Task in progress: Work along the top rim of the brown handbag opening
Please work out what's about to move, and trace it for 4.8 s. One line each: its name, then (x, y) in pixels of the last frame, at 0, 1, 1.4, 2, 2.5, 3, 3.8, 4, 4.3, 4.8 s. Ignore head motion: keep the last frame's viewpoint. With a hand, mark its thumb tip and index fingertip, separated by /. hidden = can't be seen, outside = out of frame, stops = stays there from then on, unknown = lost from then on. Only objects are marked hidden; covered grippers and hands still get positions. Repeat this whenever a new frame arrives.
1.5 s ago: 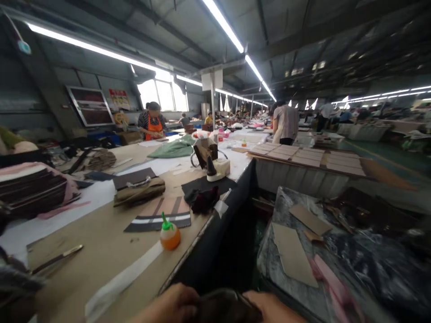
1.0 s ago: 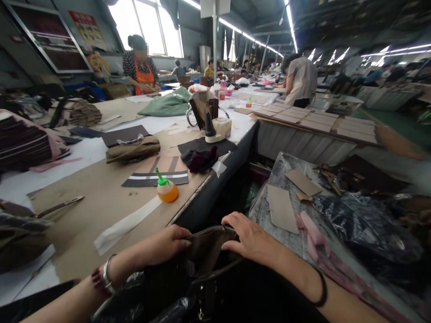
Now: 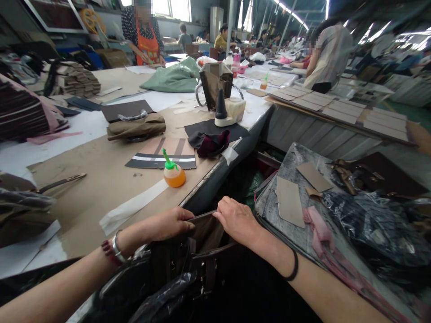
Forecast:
brown handbag with olive lining: (192, 262) (192, 254) (189, 250) (192, 251) (191, 247) (192, 250) (189, 259) (190, 258) (192, 260) (195, 258)
left hand: (198, 229)/(197, 234) (185, 231)/(183, 233) (185, 228)/(182, 231) (191, 228)/(202, 215) (205, 219)/(210, 219) (209, 213)/(209, 218) (210, 219)/(206, 225) (212, 220)/(207, 225) (215, 220)/(210, 226) (221, 223)/(211, 225)
right hand: (216, 214)/(221, 214) (211, 210)/(215, 210) (209, 207)/(213, 207) (209, 204)/(213, 206) (210, 205)/(214, 206) (220, 210)/(224, 211) stops

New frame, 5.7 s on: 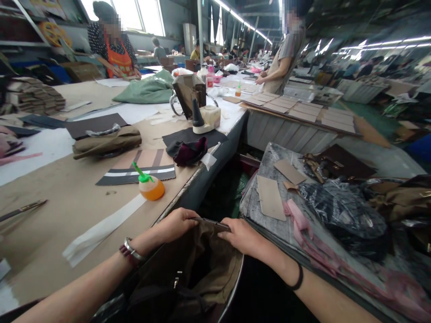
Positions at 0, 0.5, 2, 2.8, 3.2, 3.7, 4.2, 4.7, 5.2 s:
brown handbag with olive lining: (189, 276) (192, 275) (205, 220) (180, 268) (187, 273) (185, 260) (184, 266) (181, 266) (184, 262)
left hand: (199, 223)/(203, 227) (199, 223)/(204, 225) (186, 220)/(193, 221) (184, 219)/(188, 220) (185, 222)/(191, 222) (187, 213)/(192, 217) (189, 214)/(193, 216) (192, 214)/(194, 215) (198, 212)/(199, 213)
right hand: (221, 233)/(220, 232) (220, 224)/(220, 225) (223, 222)/(221, 226) (220, 218)/(214, 221) (224, 224)/(217, 224) (213, 212)/(214, 216) (214, 212)/(215, 215) (215, 209)/(213, 212) (217, 207)/(219, 212)

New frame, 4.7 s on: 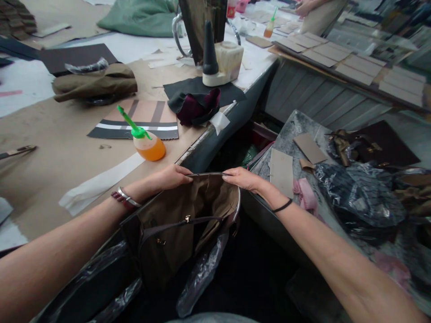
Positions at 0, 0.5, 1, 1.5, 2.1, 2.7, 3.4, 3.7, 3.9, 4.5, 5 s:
brown handbag with olive lining: (182, 229) (185, 226) (185, 226) (182, 228) (182, 236) (182, 243) (180, 248) (179, 246) (178, 244) (178, 240) (176, 241)
left hand: (196, 181)/(198, 182) (203, 180)/(204, 181) (208, 182)/(210, 183) (207, 185)/(208, 186) (208, 189)/(210, 190) (209, 195)/(212, 194) (208, 198)/(211, 196) (207, 196)/(208, 196) (204, 194)/(207, 193) (202, 191)/(203, 190) (200, 192)/(202, 191)
right hand: (222, 178)/(218, 181) (224, 177)/(225, 182) (225, 177)/(223, 174) (219, 176)/(220, 177) (222, 180)/(222, 182) (224, 186)/(225, 187) (223, 188)/(218, 180) (223, 186)/(218, 184) (223, 185)/(217, 183) (223, 183)/(219, 181) (221, 186)/(221, 186)

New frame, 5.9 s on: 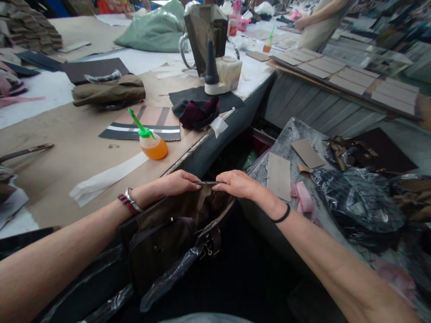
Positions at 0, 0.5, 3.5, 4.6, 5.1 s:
brown handbag with olive lining: (176, 236) (176, 236) hidden (181, 234) (153, 202)

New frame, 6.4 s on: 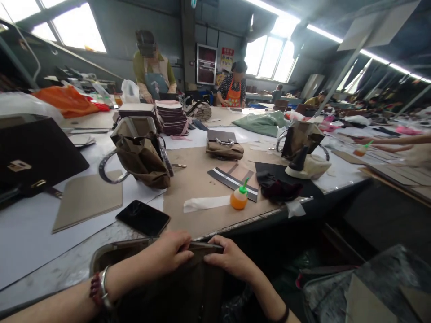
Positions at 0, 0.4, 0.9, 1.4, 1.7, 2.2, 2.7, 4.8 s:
brown handbag with olive lining: (172, 287) (160, 281) (161, 283) (163, 282) (164, 283) (160, 289) (158, 299) (190, 262)
left hand: (190, 253)/(184, 254) (186, 250)/(183, 255) (185, 246)/(180, 248) (185, 245)/(180, 247) (184, 246)/(179, 248) (179, 247)/(170, 250) (173, 245)/(164, 251) unknown
right hand: (205, 261)/(208, 254) (199, 251)/(196, 243) (199, 245)/(197, 247) (199, 243)/(198, 247) (203, 241)/(200, 247) (203, 239)/(202, 247) (204, 241)/(204, 249) (197, 241)/(203, 243)

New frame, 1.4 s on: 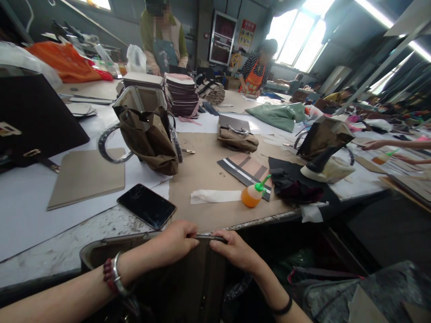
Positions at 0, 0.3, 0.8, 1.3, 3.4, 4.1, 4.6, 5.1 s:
brown handbag with olive lining: (168, 283) (170, 284) (166, 290) (163, 302) (198, 262) (157, 292) (196, 246) (188, 268)
left hand: (194, 243)/(189, 245) (193, 243)/(188, 245) (188, 245)/(178, 247) (181, 241)/(171, 248) unknown
right hand: (211, 243)/(207, 245) (216, 242)/(210, 246) (215, 240)/(211, 246) (216, 242)/(213, 249) (207, 239)/(213, 242) (203, 240)/(208, 247) (205, 257)/(210, 258) (190, 248)/(197, 250)

